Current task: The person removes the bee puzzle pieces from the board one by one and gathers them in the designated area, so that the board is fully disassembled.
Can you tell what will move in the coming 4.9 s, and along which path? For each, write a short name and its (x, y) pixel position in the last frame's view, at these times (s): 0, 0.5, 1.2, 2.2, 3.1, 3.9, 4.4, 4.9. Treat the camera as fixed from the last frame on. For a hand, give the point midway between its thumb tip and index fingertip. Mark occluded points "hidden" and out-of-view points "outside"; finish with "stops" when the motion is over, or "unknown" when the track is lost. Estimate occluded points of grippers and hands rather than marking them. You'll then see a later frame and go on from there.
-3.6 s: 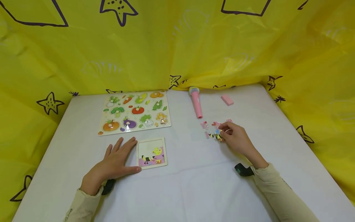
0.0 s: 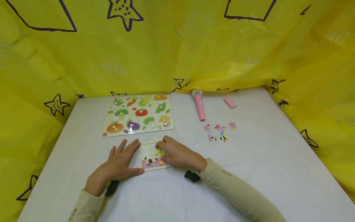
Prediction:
puzzle piece with yellow bee face: (160, 153) (159, 154) (167, 152) (203, 141) (231, 133) (235, 135) stops
right hand: (161, 154) (160, 156) (170, 151) (208, 140) (236, 131) (241, 134) (240, 131) (218, 130)

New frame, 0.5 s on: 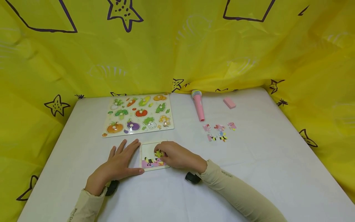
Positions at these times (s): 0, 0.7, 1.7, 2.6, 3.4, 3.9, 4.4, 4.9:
puzzle piece with yellow bee face: (159, 154) (167, 152) (202, 141) (230, 133) (234, 134) stops
right hand: (160, 156) (170, 151) (207, 140) (235, 131) (240, 134) (240, 131) (217, 130) (189, 139)

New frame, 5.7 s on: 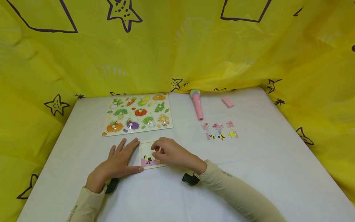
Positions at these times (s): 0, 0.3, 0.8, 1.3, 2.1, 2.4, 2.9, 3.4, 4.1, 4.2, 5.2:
pink-purple corner puzzle piece with bee tail: (145, 162) (145, 162) (143, 162) (142, 162) (144, 160) (151, 159) (166, 153) (178, 148) (198, 148) (200, 147) (214, 146)
right hand: (155, 154) (149, 158) (149, 164) (147, 159) (148, 155) (154, 154) (169, 149) (182, 144) (201, 145) (204, 144) (218, 144)

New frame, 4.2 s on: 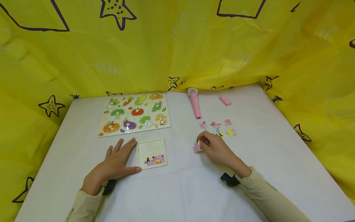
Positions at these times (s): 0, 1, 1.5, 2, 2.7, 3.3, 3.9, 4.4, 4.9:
pink-purple corner puzzle piece with bee tail: (197, 147) (212, 145) stops
pink-purple edge puzzle piece with bee legs: (150, 162) (150, 162) (150, 162) (150, 162) (150, 162) (150, 162) (149, 162) (151, 161) (164, 158)
right hand: (202, 143) (216, 142) (216, 144) (198, 142) (165, 153) (154, 162) (154, 161) (157, 159) (170, 155)

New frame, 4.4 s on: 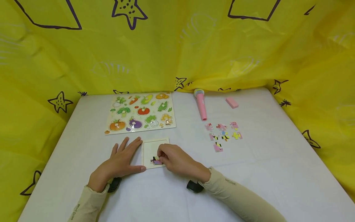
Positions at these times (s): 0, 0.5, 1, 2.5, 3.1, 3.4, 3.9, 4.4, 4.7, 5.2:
pink-purple edge puzzle piece with bee legs: (156, 161) (169, 158) (184, 154) (222, 146) (230, 146) stops
right hand: (162, 159) (175, 156) (190, 153) (229, 144) (236, 144) (235, 146) (234, 147) (220, 142) (205, 143) (186, 149)

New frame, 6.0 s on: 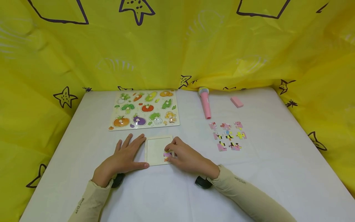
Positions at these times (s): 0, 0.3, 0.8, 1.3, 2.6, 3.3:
pink-purple corner puzzle piece with honey pot: (167, 157) (167, 157) (167, 156) (171, 155) (207, 149) (232, 147)
right hand: (169, 156) (168, 158) (168, 158) (172, 152) (209, 146) (232, 143)

